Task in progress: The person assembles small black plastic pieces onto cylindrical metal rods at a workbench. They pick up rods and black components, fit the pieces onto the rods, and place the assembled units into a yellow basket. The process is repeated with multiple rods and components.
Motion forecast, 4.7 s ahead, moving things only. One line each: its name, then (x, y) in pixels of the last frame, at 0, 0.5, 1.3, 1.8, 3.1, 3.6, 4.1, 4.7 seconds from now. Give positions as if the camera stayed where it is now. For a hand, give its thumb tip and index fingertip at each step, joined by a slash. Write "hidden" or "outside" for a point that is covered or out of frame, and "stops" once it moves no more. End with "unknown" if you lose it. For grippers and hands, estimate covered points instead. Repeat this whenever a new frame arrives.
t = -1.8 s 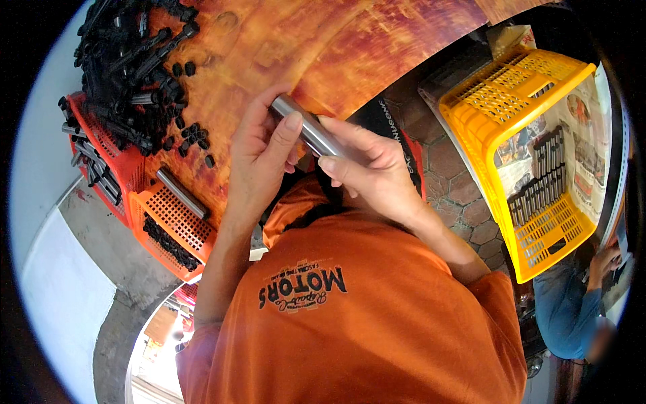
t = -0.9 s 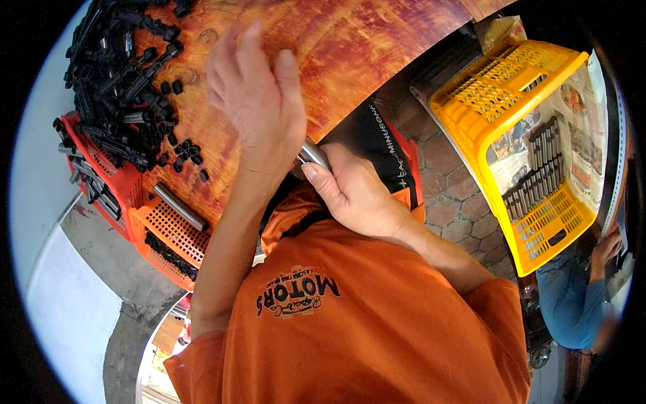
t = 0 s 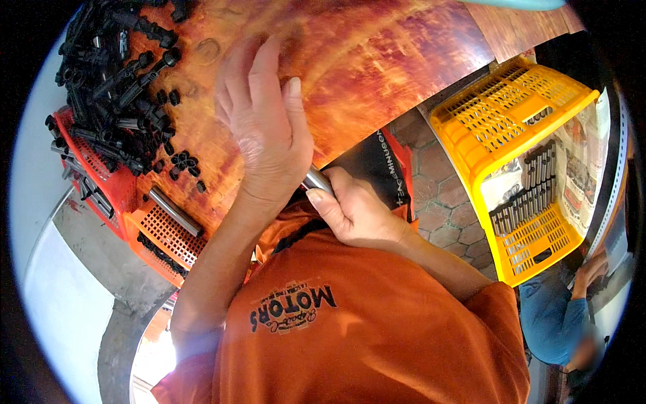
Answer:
steel tube with black button: (317, 181) (302, 190) (203, 196) (198, 186) (200, 233) (193, 254) (202, 258) (186, 253)
black plastic end cap: hidden hidden hidden hidden (145, 249) (159, 253) (174, 263) (181, 252)
left hand: (296, 82)/(281, 38) (243, 98)/(208, 68) (194, 202)/(218, 194) (183, 168)/(205, 165) (219, 260)/(212, 230) (225, 267)/(214, 228) (232, 259)/(220, 239) (144, 253)/(159, 222)
right hand: (311, 195)/(329, 189) (296, 204)/(309, 188) (248, 215)/(207, 189) (229, 219)/(204, 173) (163, 246)/(129, 255) (164, 253)/(149, 253) (186, 271)/(164, 256) (202, 253)/(183, 223)

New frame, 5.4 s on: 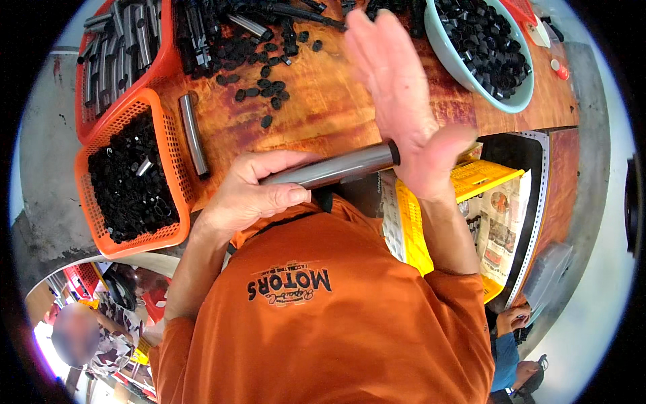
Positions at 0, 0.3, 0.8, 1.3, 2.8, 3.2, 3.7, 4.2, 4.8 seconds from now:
steel tube with black button: (328, 170) (337, 178) (346, 178) (353, 178) (306, 179) (224, 198) (169, 191) (146, 193) (176, 180)
steel tube with black end: (193, 135) (193, 135) (193, 135) (193, 135) (193, 135) (193, 135) (208, 132) (180, 126) (183, 120)
black plastic end cap: (394, 153) (403, 163) (412, 160) (407, 161) (351, 150) (225, 155) (151, 140) (114, 138) (160, 117)
left hand: (307, 193)/(316, 160) (318, 201)/(324, 163) (328, 207)/(338, 161) (325, 207)/(348, 167) (296, 209)/(292, 168) (236, 229)/(211, 200) (175, 233)/(172, 195) (154, 222)/(151, 183) (161, 217)/(195, 165)
right hand: (507, 158)/(391, 17) (523, 172)/(407, 23) unknown

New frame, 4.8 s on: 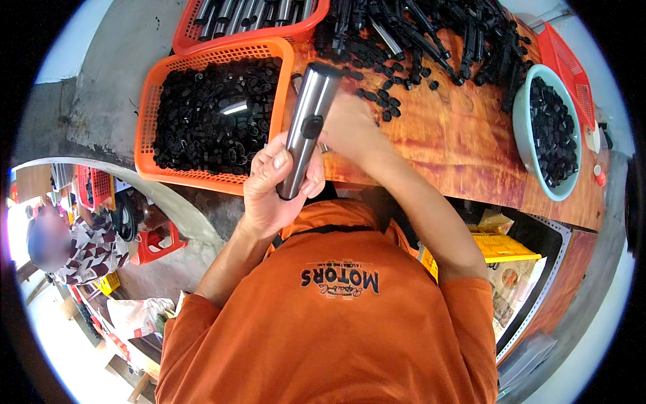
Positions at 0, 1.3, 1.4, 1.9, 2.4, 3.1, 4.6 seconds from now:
steel tube with black button: (306, 131) (209, 143) (203, 149) (445, 124) (516, 307) (427, 298) hidden
steel tube with black end: (300, 86) (295, 87) (294, 87) (473, 143) (517, 296) (433, 296) hidden
black plastic end cap: (324, 69) (199, 82) (186, 86) (485, 78) (535, 310) hidden hidden
left hand: (278, 155)/(323, 129) (223, 166)/(222, 140) (206, 162)/(210, 131) (406, 148)/(404, 106) (472, 171)/(458, 126) (418, 170)/(424, 141) (370, 193)/(377, 179)
right hand: (312, 104)/(321, 87) (305, 128)/(318, 96) (301, 126)/(313, 96) (463, 177)/(461, 143) (517, 293)/(515, 289) (424, 308)/(435, 298) (487, 242)/(490, 237)

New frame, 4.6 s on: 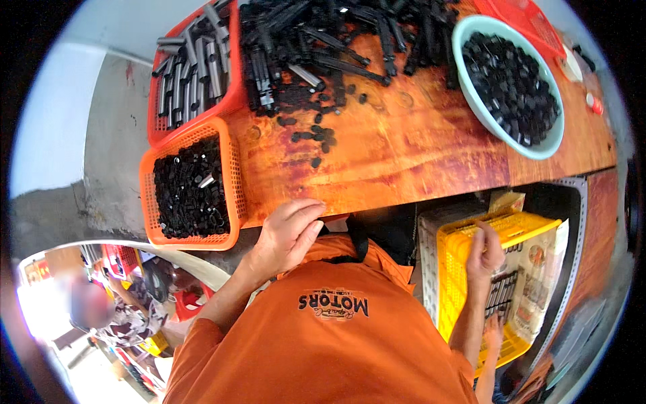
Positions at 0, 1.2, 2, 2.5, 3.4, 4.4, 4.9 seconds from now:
hollow steel tube with side hole: hidden hidden (225, 90) (276, 132) (258, 160) (283, 160) (281, 168)
long black plastic insert: hidden hidden (339, 90) (328, 150) (322, 146) (332, 195) (327, 198)
left hand: (318, 225)/(321, 210) (224, 71)/(211, 71) (232, 92)/(241, 92) (261, 124)/(285, 121) (279, 149)/(273, 137) (261, 130)/(305, 142) (286, 151)/(292, 141)
right hand: (479, 231)/(480, 225) (377, 74)/(372, 50) (340, 101)/(337, 101) (339, 149)/(322, 146) (356, 165)/(344, 152) (325, 177)/(320, 198) (321, 184)/(314, 196)

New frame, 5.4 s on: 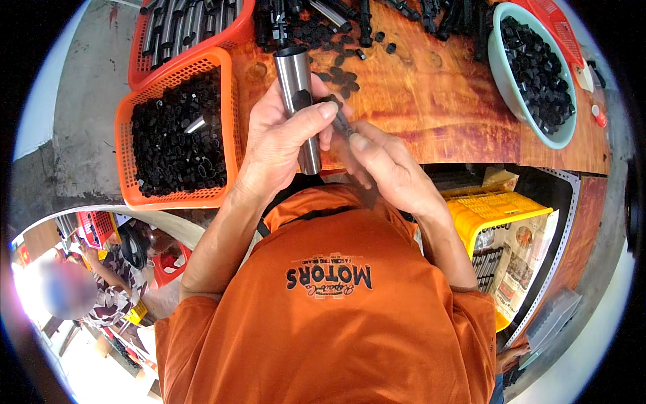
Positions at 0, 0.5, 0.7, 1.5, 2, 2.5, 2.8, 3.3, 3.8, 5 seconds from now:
hollow steel tube with side hole: (301, 111) (307, 119) (289, 112) (281, 95) (290, 104) (286, 106) (283, 113) (278, 117) (277, 117) (282, 110)
long black plastic insert: (358, 154) (357, 151) (362, 147) (335, 161) (332, 167) (326, 170) (325, 175) (322, 178) (321, 177) (332, 179)
left hand: (325, 104)/(325, 87) (327, 111)/(332, 95) (248, 75)/(304, 78) (246, 41)/(271, 63) (260, 47)/(268, 68) (253, 48)/(268, 73) (244, 58)/(263, 78) (234, 61)/(260, 81) (228, 52)/(261, 75) (234, 57)/(267, 73)
right hand: (354, 138)/(339, 151) (358, 137)/(338, 152) (362, 141)/(346, 154) (343, 169)/(339, 182) (335, 158)/(327, 175) (332, 160)/(318, 174) (328, 166)/(317, 179) (324, 172)/(315, 182) (323, 172)/(315, 184) (330, 156)/(320, 174)

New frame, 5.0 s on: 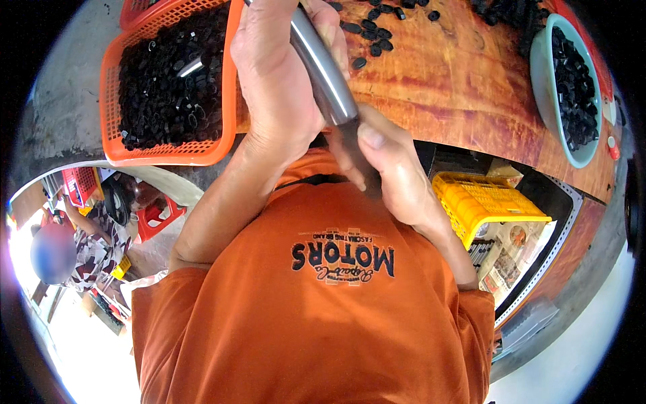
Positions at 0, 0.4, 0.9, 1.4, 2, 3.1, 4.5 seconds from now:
hollow steel tube with side hole: (313, 50) (318, 51) (318, 51) (311, 21) (329, 26) (312, 28) (322, 37)
long black plastic insert: (357, 147) (355, 151) (353, 147) (378, 137) (385, 141) (361, 152) (356, 151)
left hand: outside/(300, 2) outside/(308, 6) outside outside/(313, 1) outside/(345, 13) outside/(338, 30) outside/(338, 34)
right hand: (365, 119)/(339, 137) (364, 137)/(336, 145) (362, 140)/(334, 142) (431, 200)/(439, 82) (368, 152)/(366, 138) (385, 147)/(349, 172) (375, 138)/(351, 172)

